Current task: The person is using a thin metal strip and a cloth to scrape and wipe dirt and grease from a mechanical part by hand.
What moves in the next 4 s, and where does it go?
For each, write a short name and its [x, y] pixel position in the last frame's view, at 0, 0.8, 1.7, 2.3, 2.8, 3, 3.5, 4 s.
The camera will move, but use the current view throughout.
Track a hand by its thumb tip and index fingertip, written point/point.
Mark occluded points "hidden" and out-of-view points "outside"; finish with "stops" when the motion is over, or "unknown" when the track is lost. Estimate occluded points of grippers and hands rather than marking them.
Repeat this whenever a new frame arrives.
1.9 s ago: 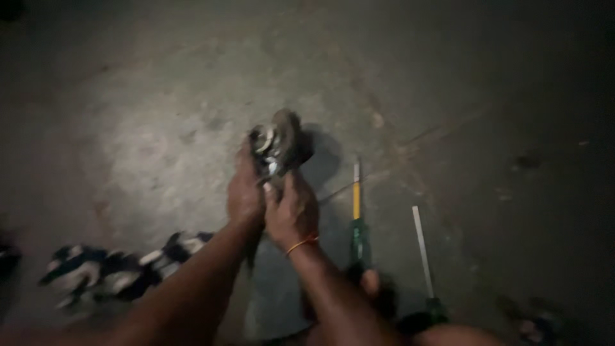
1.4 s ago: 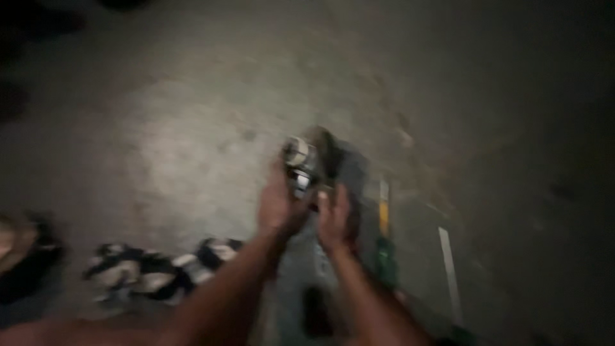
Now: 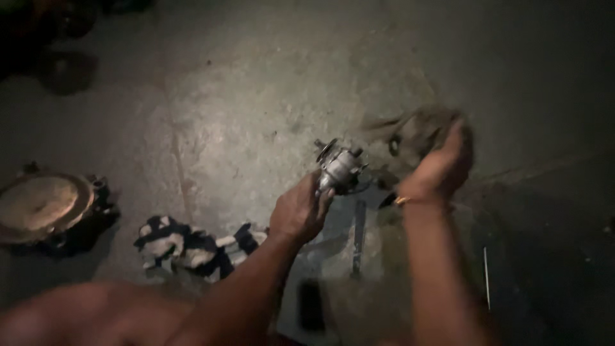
silver metal mechanical part: [340, 168] hidden [337, 164] [329, 161] [319, 180] [339, 156] [328, 161] [333, 146]
dirty brown cloth: [415, 140] [322, 160] [361, 150] [372, 159] [293, 138] [308, 163] [458, 171] [411, 172]
left hand: [328, 193]/[318, 172] [318, 190]/[312, 190] [327, 193]/[319, 181] [325, 185]/[317, 175] [321, 188]/[309, 184] [321, 192]/[311, 186] [324, 186]/[310, 176] [319, 166]/[317, 173]
right hand: [460, 127]/[447, 116] [322, 202]/[312, 176] [350, 145]/[352, 138] [391, 144]/[392, 143] [322, 179]/[314, 153] [342, 196]/[326, 173] [495, 152]/[473, 143] [438, 154]/[430, 150]

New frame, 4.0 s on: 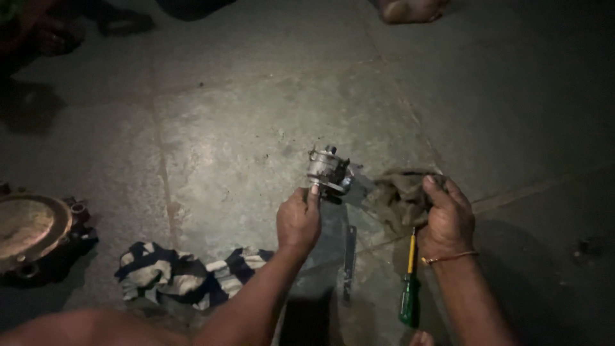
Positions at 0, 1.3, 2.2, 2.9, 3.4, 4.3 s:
silver metal mechanical part: [328, 170] [334, 178] [324, 192] [336, 181] [326, 193] [333, 185]
dirty brown cloth: [403, 198] [330, 176] [326, 172] [345, 160] [327, 175] [342, 166]
left hand: [315, 189]/[312, 195] [326, 202]/[319, 196] stops
right hand: [427, 182]/[420, 178] [355, 192]/[339, 176] [336, 177]/[339, 155] [363, 143]/[365, 147] [333, 173]/[343, 160] [341, 181]/[350, 166]

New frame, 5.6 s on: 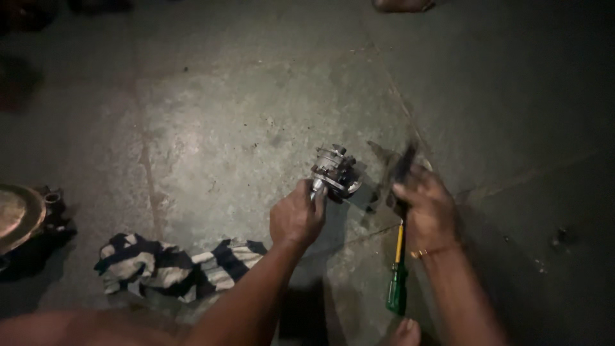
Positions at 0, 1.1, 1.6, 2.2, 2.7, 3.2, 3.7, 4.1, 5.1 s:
thin flat metal strip: [404, 171] [368, 117] [359, 117] [352, 125] [380, 182] [379, 184] [374, 172] [374, 172] [364, 175]
right hand: [398, 190]/[406, 172] [352, 135]/[361, 133] [344, 139]/[360, 136] [343, 142]/[359, 139] [358, 176]/[365, 170] [356, 180]/[360, 174] [354, 171]/[357, 165] [352, 169]/[355, 163] [349, 173]/[350, 166]

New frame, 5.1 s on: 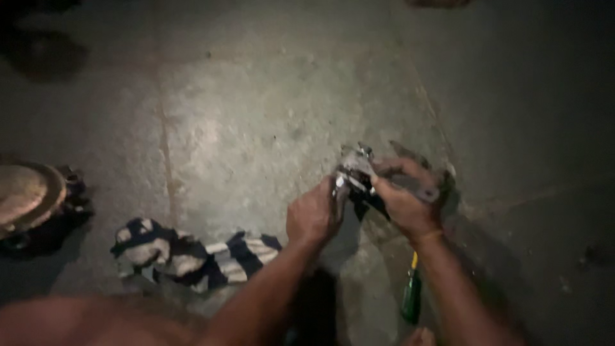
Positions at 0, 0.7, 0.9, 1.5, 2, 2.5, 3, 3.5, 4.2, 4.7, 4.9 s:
thin flat metal strip: [394, 180] [388, 175] [378, 171] [383, 176] [386, 174] [394, 182] [418, 178] [406, 174] [391, 152] [384, 130] [393, 126]
right hand: [375, 175]/[377, 168] [364, 167]/[366, 159] [357, 166]/[358, 160] [362, 168]/[364, 162] [365, 173]/[366, 165] [379, 182]/[378, 175] [396, 175]/[399, 161] [387, 171]/[392, 162] [375, 160]/[377, 152] [369, 139]/[372, 137] [374, 138]/[382, 140]

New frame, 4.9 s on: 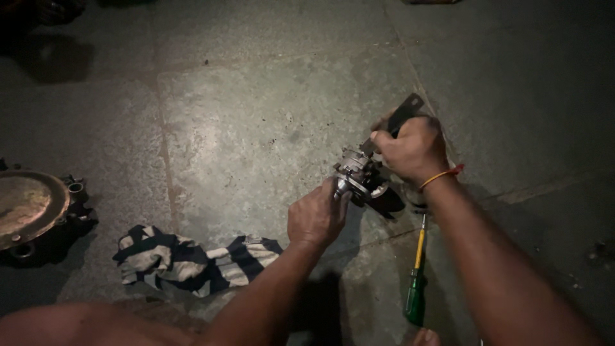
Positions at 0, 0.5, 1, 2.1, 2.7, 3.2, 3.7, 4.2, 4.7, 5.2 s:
silver metal mechanical part: [357, 173] [354, 173] [359, 176] [357, 177] [356, 175] [351, 175] [345, 178] [350, 177] [359, 175] [361, 174]
thin flat metal strip: [394, 121] [373, 137] [410, 114] [378, 121] [400, 123] [381, 139] [340, 136] [360, 131] [437, 162] [430, 173]
right hand: [374, 134]/[383, 137] [369, 142]/[369, 141] [382, 128]/[386, 137] [361, 135]/[378, 139] [376, 134]/[384, 134] [367, 150]/[380, 153] [352, 145]/[350, 134] [360, 146]/[365, 147] [408, 173]/[414, 172] [416, 178]/[413, 144]

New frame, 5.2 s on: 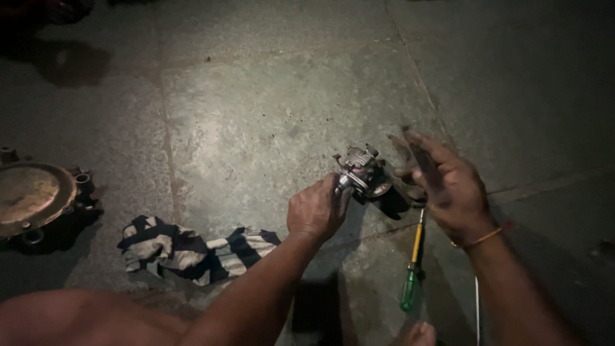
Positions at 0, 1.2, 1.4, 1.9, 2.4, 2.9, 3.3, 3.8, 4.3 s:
silver metal mechanical part: [360, 170] [362, 170] [361, 171] [359, 168] [357, 168] [346, 165] [350, 169] stops
thin flat metal strip: [426, 167] [426, 158] [417, 162] [412, 164] [417, 161] [443, 160] [410, 162] [412, 169] [416, 167]
left hand: [350, 190]/[337, 188] [350, 187]/[332, 191] [350, 188]/[333, 191] [349, 196]/[335, 187] [352, 193]/[325, 191] [338, 188]/[326, 197] [341, 191]/[325, 199] [343, 194]/[327, 197] [342, 192]/[334, 179]
right hand: [412, 172]/[409, 139] [394, 158]/[398, 154] [390, 162]/[392, 157] [384, 161]/[389, 157] [395, 157]/[398, 153] [418, 153]/[425, 147] [388, 158]/[391, 152] [392, 163]/[396, 160] [392, 165]/[394, 161]

